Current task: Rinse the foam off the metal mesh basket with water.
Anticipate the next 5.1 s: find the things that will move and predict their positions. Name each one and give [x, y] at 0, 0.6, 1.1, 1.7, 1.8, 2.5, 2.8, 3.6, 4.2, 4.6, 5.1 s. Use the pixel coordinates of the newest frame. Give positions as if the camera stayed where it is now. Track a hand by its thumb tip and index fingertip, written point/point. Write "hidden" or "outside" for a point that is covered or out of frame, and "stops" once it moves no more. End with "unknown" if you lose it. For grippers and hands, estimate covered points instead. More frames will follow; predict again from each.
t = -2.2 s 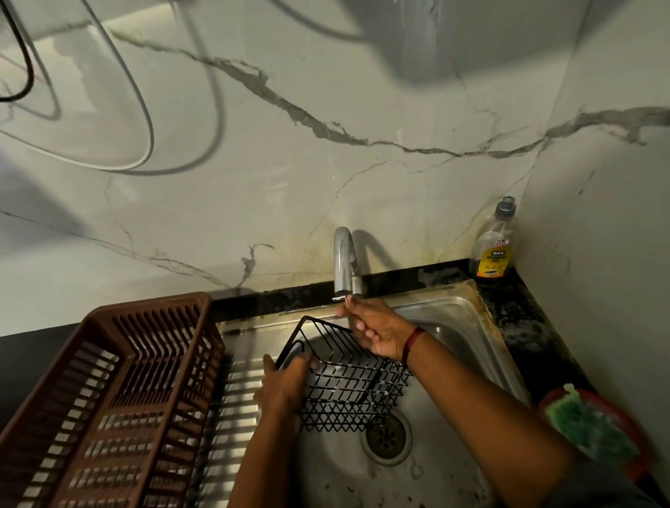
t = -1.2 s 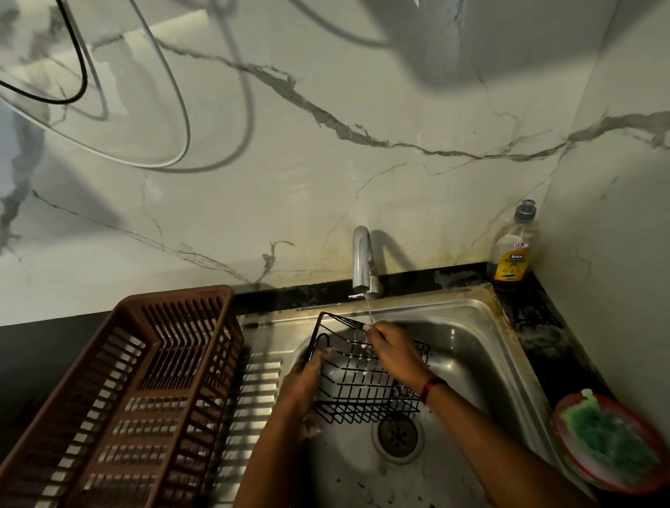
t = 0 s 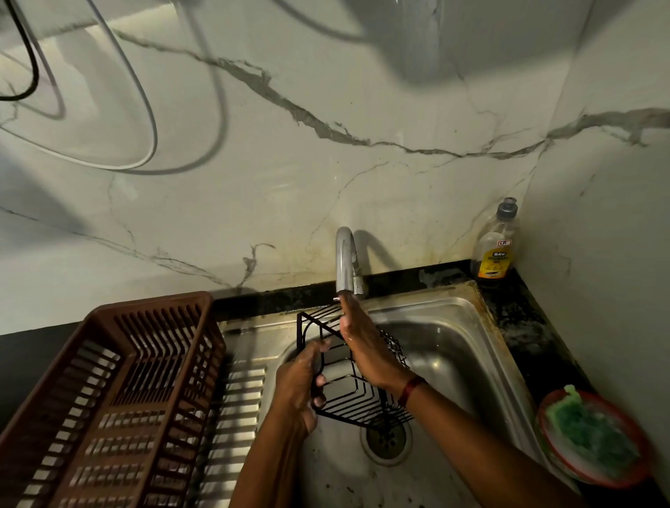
black wire mesh basket: [354, 371] [351, 376] [343, 374] [339, 376] [336, 374] [326, 368] [317, 365] [346, 374] [338, 388] [344, 397] [340, 393]
left hand: [323, 345]/[328, 347] [327, 341]/[331, 349] [328, 346]/[325, 349] [318, 351]/[317, 352] [313, 351]/[312, 357] [305, 345]/[303, 353] [302, 342]/[300, 350] [322, 343]/[324, 349] [316, 354]/[318, 359] [318, 358]/[322, 364] [314, 355]/[318, 359]
right hand: [347, 315]/[346, 293] [337, 327]/[342, 298] [346, 328]/[348, 312] [371, 337]/[365, 334] [379, 332]/[363, 333] [363, 338]/[364, 341] [337, 335]/[344, 320] [363, 310]/[357, 314] [342, 299]/[327, 295] [338, 279]/[334, 295] [358, 259]/[362, 272]

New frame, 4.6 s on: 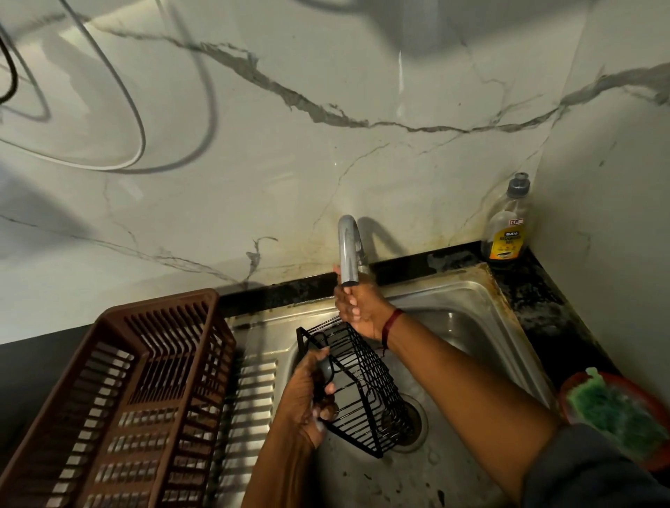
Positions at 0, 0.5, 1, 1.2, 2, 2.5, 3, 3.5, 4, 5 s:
black wire mesh basket: [355, 389] [351, 385] [353, 388] [358, 391] [350, 391] [354, 387] [362, 386] [371, 395] [407, 411] [427, 416]
left hand: [326, 351]/[331, 356] [323, 347]/[327, 351] [327, 344]/[334, 347] [340, 344]/[350, 350] [323, 337]/[328, 360] [327, 335]/[333, 356] [334, 334]/[342, 354] [344, 330]/[358, 346] [340, 302]/[368, 302] [395, 289]/[407, 300]
right hand: [343, 270]/[339, 286] [362, 248]/[367, 261] [337, 304]/[333, 304] [345, 301]/[348, 303] [327, 281]/[337, 303] [340, 289]/[348, 310] [344, 289]/[349, 302] [350, 324]/[374, 339] [410, 347]/[416, 364] [443, 388]/[439, 404]

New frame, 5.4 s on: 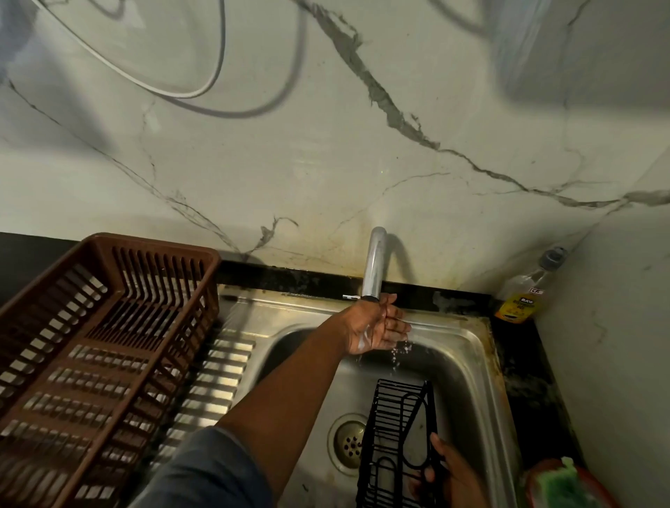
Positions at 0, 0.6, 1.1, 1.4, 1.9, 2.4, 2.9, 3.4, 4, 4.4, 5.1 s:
black wire mesh basket: [399, 454] [403, 458] [403, 461] [403, 466] [403, 470] [404, 468] [401, 470] [401, 470] [395, 462] [356, 434] [357, 424]
left hand: [393, 299]/[408, 319] [384, 284]/[394, 309] [366, 276]/[391, 291] [361, 304]/[378, 312] [374, 335]/[367, 328] [369, 301]/[378, 317] [367, 301]/[372, 318] [376, 306]/[387, 317] [393, 347]/[389, 353] [367, 473]/[327, 373] [333, 437]/[286, 375]
right hand: [425, 436]/[414, 446] [429, 440]/[421, 457] [429, 441]/[422, 458] [428, 443]/[421, 465] [429, 445]/[422, 472] [429, 447]/[421, 470] [428, 446]/[424, 477] [428, 446]/[421, 469] [417, 435]/[406, 460] [378, 409]/[369, 382] [366, 342]/[364, 329]

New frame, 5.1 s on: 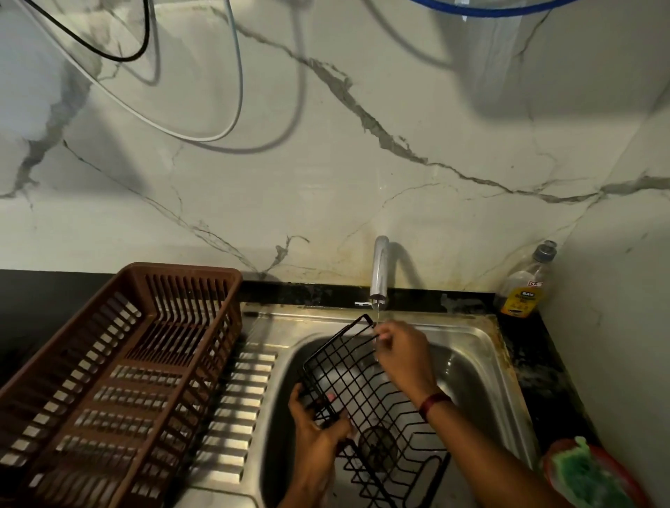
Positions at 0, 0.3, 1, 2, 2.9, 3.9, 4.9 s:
black wire mesh basket: [377, 417] [376, 417] [397, 384] [412, 399] [378, 370] [358, 391] [353, 380]
left hand: [355, 428]/[308, 377] [360, 423]/[314, 384] [345, 362]/[345, 365] [366, 377]/[363, 366] [330, 379]/[332, 371] [304, 422]/[306, 387] [311, 421]/[299, 373]
right hand: [379, 341]/[377, 330] [377, 342]/[377, 354] [376, 324]/[376, 328] [366, 330]/[366, 331] [364, 344]/[361, 348] [375, 337]/[376, 338] [405, 335]/[409, 333]

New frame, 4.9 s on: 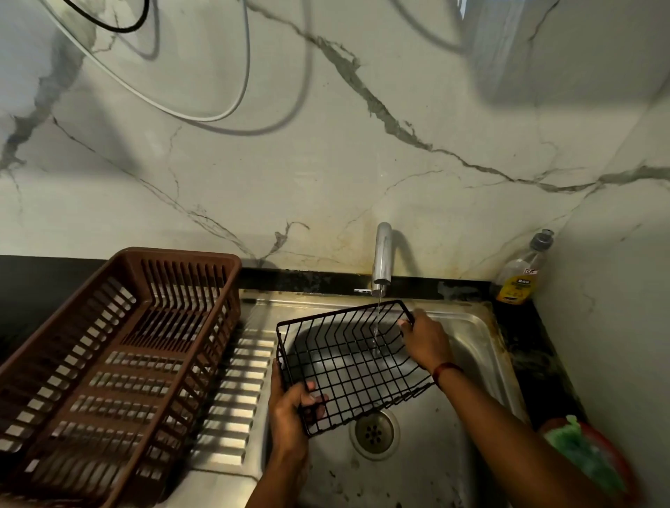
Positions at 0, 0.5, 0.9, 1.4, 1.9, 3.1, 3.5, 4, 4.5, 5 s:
black wire mesh basket: [354, 364] [371, 398] [375, 403] [402, 389] [407, 389] [387, 383] [381, 386] [408, 391] [396, 379] [396, 371]
left hand: [315, 403]/[301, 358] [321, 340]/[312, 338] [354, 349]/[360, 361] [361, 345]/[366, 353] [368, 346]/[368, 349] [351, 362]/[337, 335] [351, 358]/[326, 338] [352, 324]/[346, 331] [346, 357]/[349, 354] [350, 358]/[345, 341]
right hand: [404, 321]/[408, 319] [394, 312]/[394, 315] [365, 307]/[373, 314] [360, 311]/[356, 317] [360, 307]/[362, 315] [401, 306]/[392, 301] [398, 316]/[395, 330] [377, 314]/[377, 331] [374, 309]/[373, 325] [359, 331]/[350, 333]

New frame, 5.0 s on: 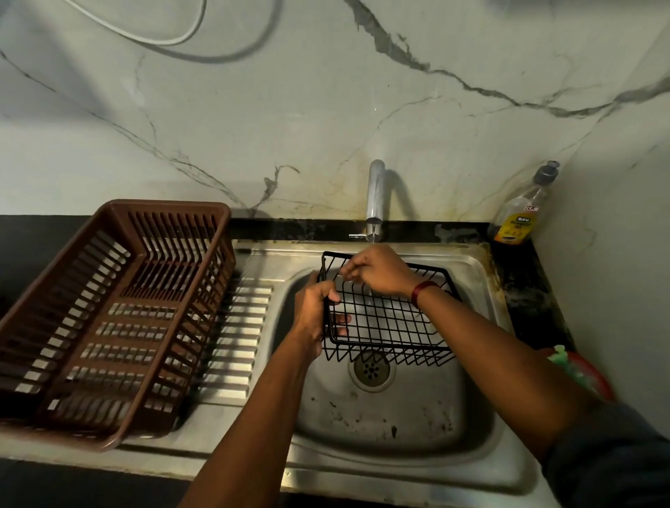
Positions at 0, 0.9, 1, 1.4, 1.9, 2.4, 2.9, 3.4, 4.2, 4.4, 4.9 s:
black wire mesh basket: [389, 310] [360, 312] [361, 308] [360, 305] [391, 305] [405, 302] [371, 296] [375, 303] [377, 343] [383, 341] [386, 326]
left hand: [343, 298]/[340, 284] [309, 312]/[303, 295] [308, 311]/[299, 296] [306, 306]/[312, 299] [349, 299]/[345, 280] [352, 297]/[341, 271] [325, 302]/[320, 281] [327, 303]/[326, 288] [342, 275]/[352, 289] [352, 280]/[352, 290] [349, 301]/[352, 305]
right hand: [353, 274]/[344, 276] [368, 274]/[361, 279] [375, 267]/[368, 274] [361, 260]/[354, 266] [349, 265]/[351, 275] [341, 264]/[343, 276] [408, 249]/[412, 237] [418, 253]/[419, 267] [371, 249]/[374, 261] [364, 247]/[372, 258] [369, 261]/[370, 268]

